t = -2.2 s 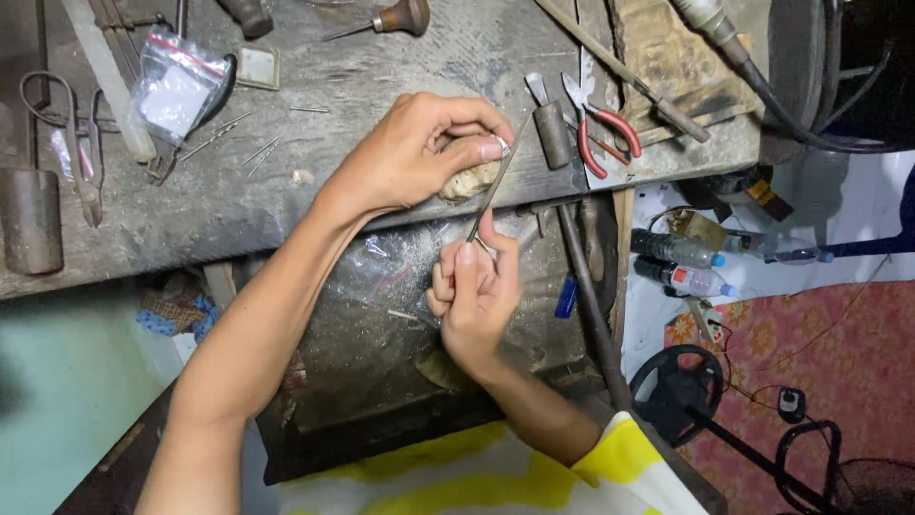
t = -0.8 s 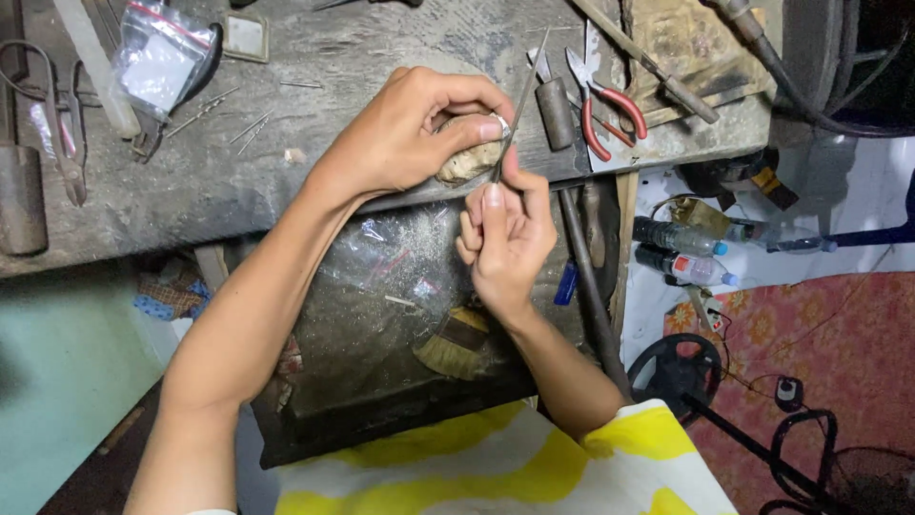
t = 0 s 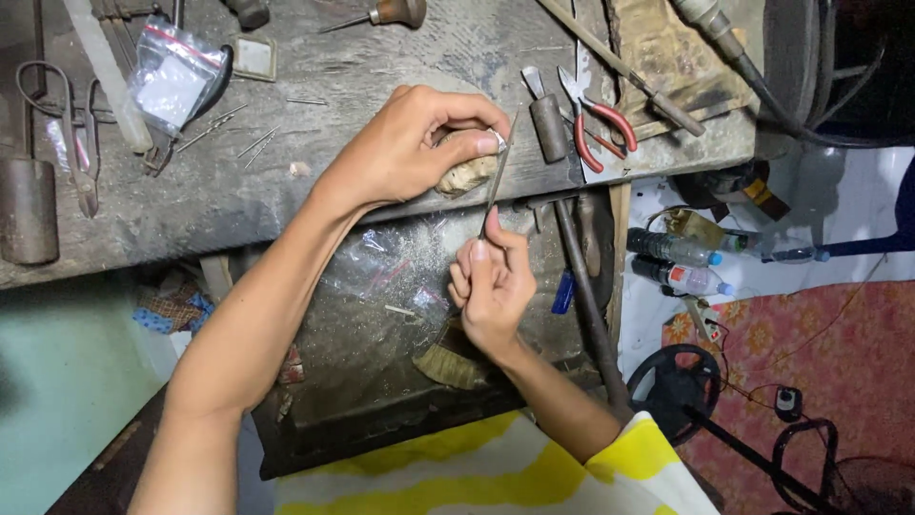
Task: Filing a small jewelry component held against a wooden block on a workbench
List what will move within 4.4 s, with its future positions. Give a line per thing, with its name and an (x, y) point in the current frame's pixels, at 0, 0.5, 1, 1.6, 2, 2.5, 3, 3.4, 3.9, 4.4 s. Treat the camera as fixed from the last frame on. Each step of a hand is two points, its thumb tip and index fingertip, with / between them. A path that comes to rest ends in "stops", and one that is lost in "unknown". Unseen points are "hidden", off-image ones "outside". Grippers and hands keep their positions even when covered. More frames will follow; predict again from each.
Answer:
slim metal hand file: (499, 173) (513, 119) (500, 181) (505, 151) (507, 161) (512, 162) (504, 180) (502, 183) (507, 180) (509, 161)
right hand: (478, 249)/(482, 222) (495, 203)/(496, 185) (481, 250)/(481, 234) (500, 227)/(498, 206) (500, 237)/(495, 228) (512, 240)/(513, 215) (498, 252)/(507, 214) (495, 259)/(502, 220) (505, 251)/(513, 212) (524, 235)/(525, 197)

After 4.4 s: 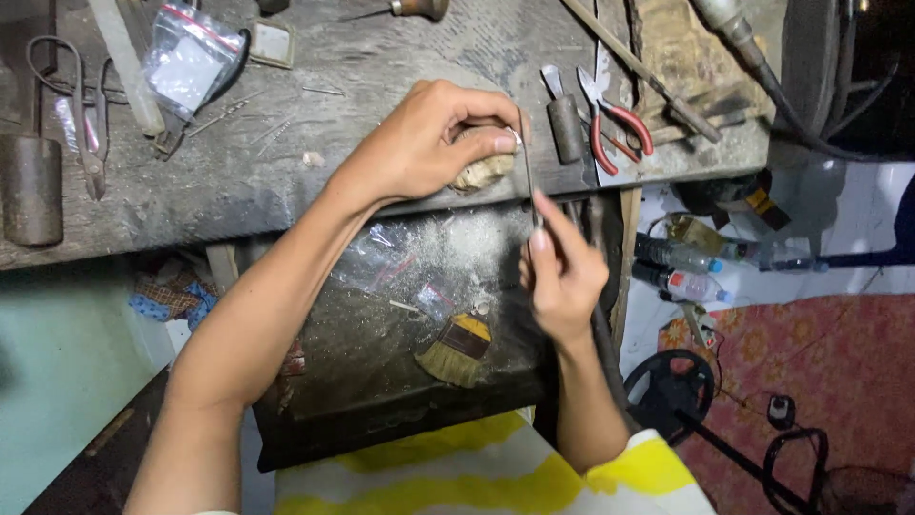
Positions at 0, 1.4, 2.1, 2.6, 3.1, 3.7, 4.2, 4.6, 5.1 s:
slim metal hand file: (526, 160) (516, 126) (524, 149) (524, 106) (526, 126) (520, 150) (527, 141) (510, 170) (541, 149)
right hand: (538, 236)/(540, 197) (539, 198)/(535, 159) (527, 224)/(533, 181) (525, 188)/(531, 140) (514, 210)/(527, 166) (494, 226)/(518, 183) (494, 218)/(524, 170) (478, 245)/(506, 200) (505, 226)/(536, 185)

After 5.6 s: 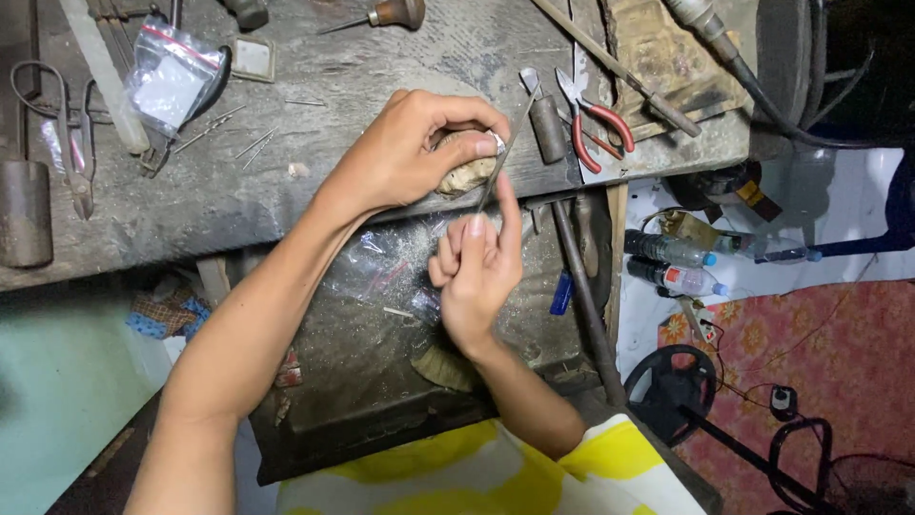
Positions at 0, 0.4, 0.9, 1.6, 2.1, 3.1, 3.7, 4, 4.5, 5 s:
slim metal hand file: (508, 150) (503, 156) (516, 134) (502, 159) (495, 168) (515, 136) (516, 132) (514, 139) (510, 146) (494, 172)
right hand: (476, 220)/(504, 177) (470, 228)/(500, 183) (480, 210)/(514, 163) (463, 231)/(498, 190) (454, 236)/(488, 196) (476, 203)/(511, 160) (482, 207)/(516, 162) (473, 209)/(510, 166) (460, 205)/(489, 173) (460, 242)/(477, 205)

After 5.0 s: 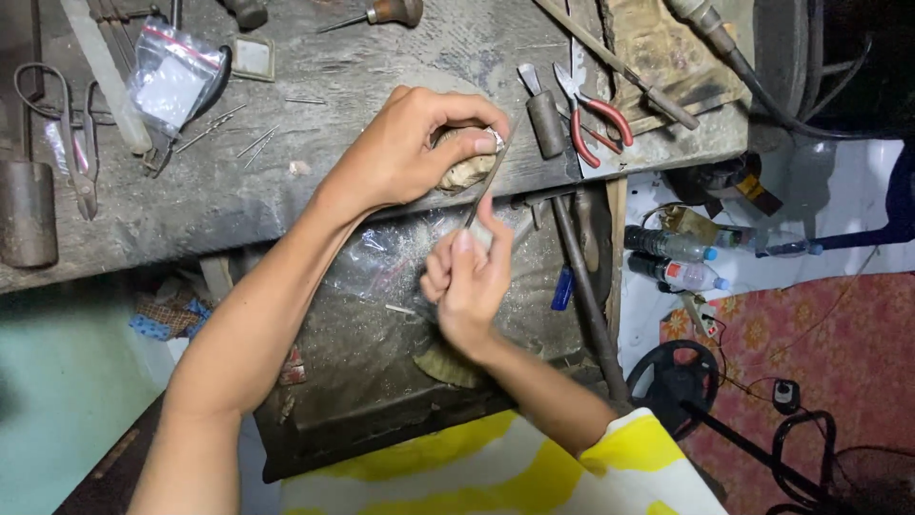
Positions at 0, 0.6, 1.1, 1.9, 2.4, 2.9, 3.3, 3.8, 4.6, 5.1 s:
slim metal hand file: (495, 169) (501, 159) (504, 153) (560, 152) (509, 211) (516, 208) (539, 197) (536, 203) stops
small silver ring: (496, 140) (496, 141) (497, 141) (498, 145) (478, 247) (472, 233) (490, 227) (487, 229) (486, 233) (481, 234)
left hand: (492, 139)/(506, 139) (494, 137)/(507, 138) (494, 139)/(509, 133) (500, 147)/(511, 139) (467, 258)/(472, 241) (447, 247)/(466, 233) (452, 275)/(475, 252) (433, 259)/(468, 257) (459, 264)/(481, 257) (468, 264)/(475, 239)
right hand: (461, 239)/(478, 202) (473, 234)/(484, 202) (483, 232)/(488, 196) (530, 218)/(535, 186) (468, 247)/(478, 222) (474, 243)/(482, 235) (484, 240)/(493, 235) (481, 242)/(492, 235) stops

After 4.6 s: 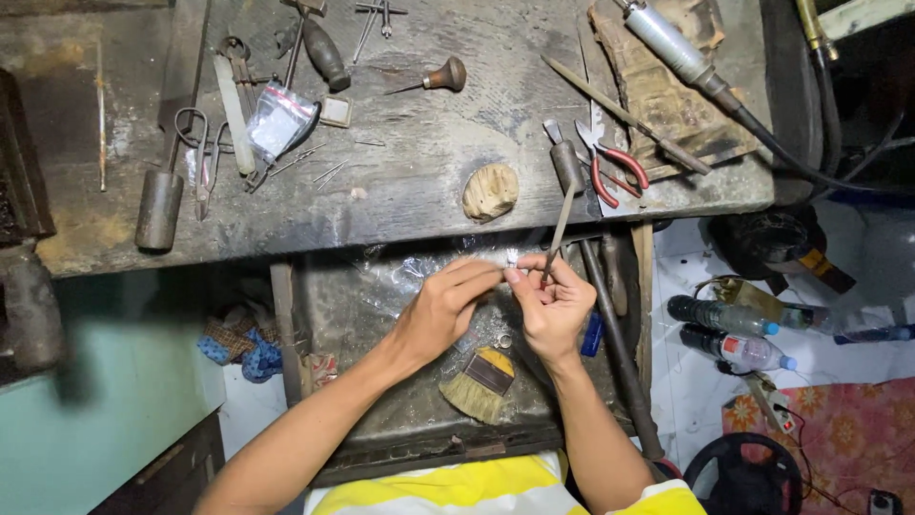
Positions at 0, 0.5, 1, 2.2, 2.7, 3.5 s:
slim metal hand file: (558, 235) (552, 232) (544, 236) (526, 239) stops
small silver ring: (512, 259) (507, 260) (501, 262) (484, 267) stops
left hand: (485, 286)/(506, 280) (492, 284)/(500, 261) (490, 290)/(469, 311) (475, 278)/(486, 253) stops
right hand: (506, 271)/(517, 264) (504, 272)/(513, 265) (500, 272)/(508, 266) (485, 280)/(492, 274) stops

